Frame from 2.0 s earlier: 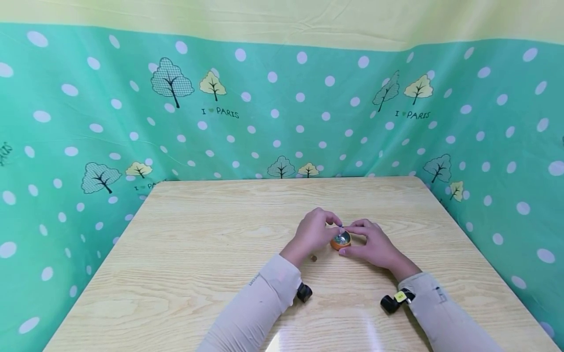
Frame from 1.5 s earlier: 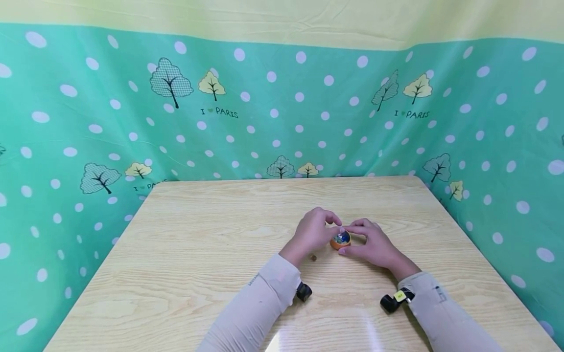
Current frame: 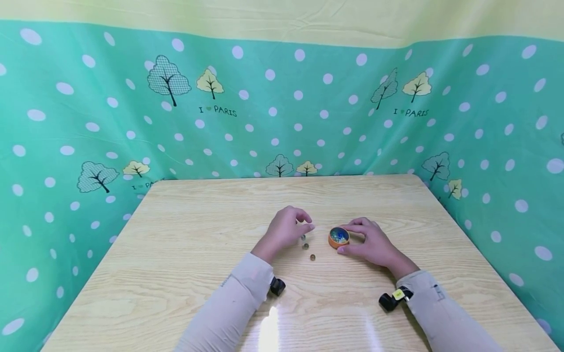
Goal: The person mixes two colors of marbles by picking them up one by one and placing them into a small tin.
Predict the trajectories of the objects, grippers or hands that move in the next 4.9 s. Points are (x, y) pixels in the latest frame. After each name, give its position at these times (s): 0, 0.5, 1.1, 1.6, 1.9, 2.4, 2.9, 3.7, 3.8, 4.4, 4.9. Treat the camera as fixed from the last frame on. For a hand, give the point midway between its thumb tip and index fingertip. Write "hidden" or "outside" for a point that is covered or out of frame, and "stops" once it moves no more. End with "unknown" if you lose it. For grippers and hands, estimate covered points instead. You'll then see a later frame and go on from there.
small greenish glass marble: (303, 237) hidden hidden (303, 237) (303, 237) (304, 236) (304, 237) (307, 230) (308, 228) (317, 220) (329, 220)
left hand: (309, 227) (307, 234) (304, 241) (301, 241) (301, 241) (301, 241) (301, 239) (305, 232) (306, 230) (317, 222) (330, 221)

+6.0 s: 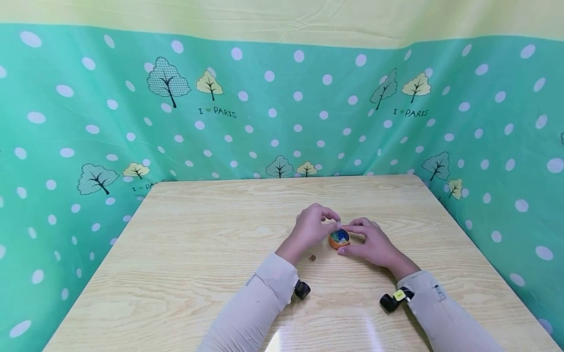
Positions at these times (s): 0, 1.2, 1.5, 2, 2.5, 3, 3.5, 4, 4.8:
left hand: (339, 225) (343, 228) (343, 228) (340, 227) (329, 227) (322, 230) (317, 234) (312, 242) (308, 248)

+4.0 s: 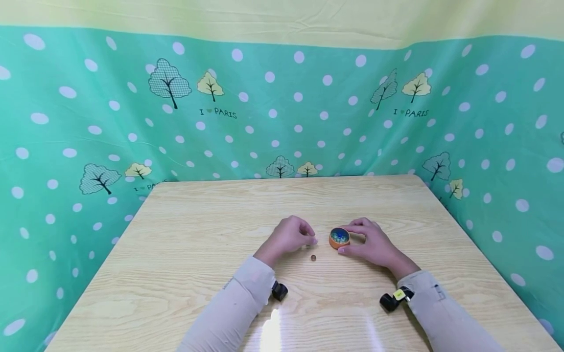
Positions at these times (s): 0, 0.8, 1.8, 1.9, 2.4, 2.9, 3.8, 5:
small olive glass marble: (309, 244) (309, 245) (310, 236) (312, 235) (317, 228) (324, 222) (333, 221) (339, 224)
left hand: (312, 242) (308, 248) (308, 239) (309, 238) (314, 232) (321, 226) (330, 224) (338, 226)

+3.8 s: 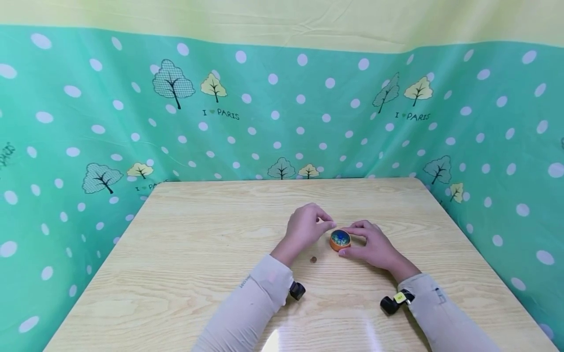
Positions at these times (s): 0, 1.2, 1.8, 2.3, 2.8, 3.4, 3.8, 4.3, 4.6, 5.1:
left hand: (332, 225) (339, 228) (343, 234) (343, 233) (335, 233) (324, 238) (320, 250) (314, 260) stops

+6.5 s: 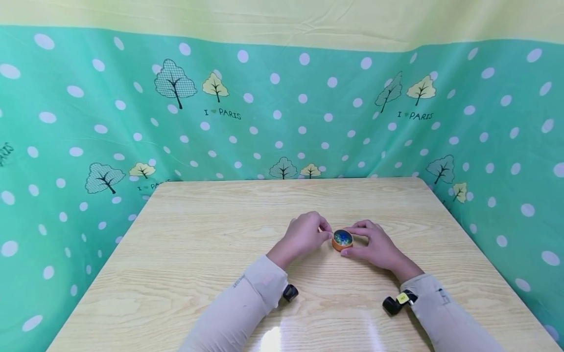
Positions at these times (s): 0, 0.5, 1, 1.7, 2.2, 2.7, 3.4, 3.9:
small amber glass marble: (331, 235) (338, 228) (343, 226) hidden hidden hidden hidden hidden
left hand: (331, 236) (336, 229) (343, 227) stops

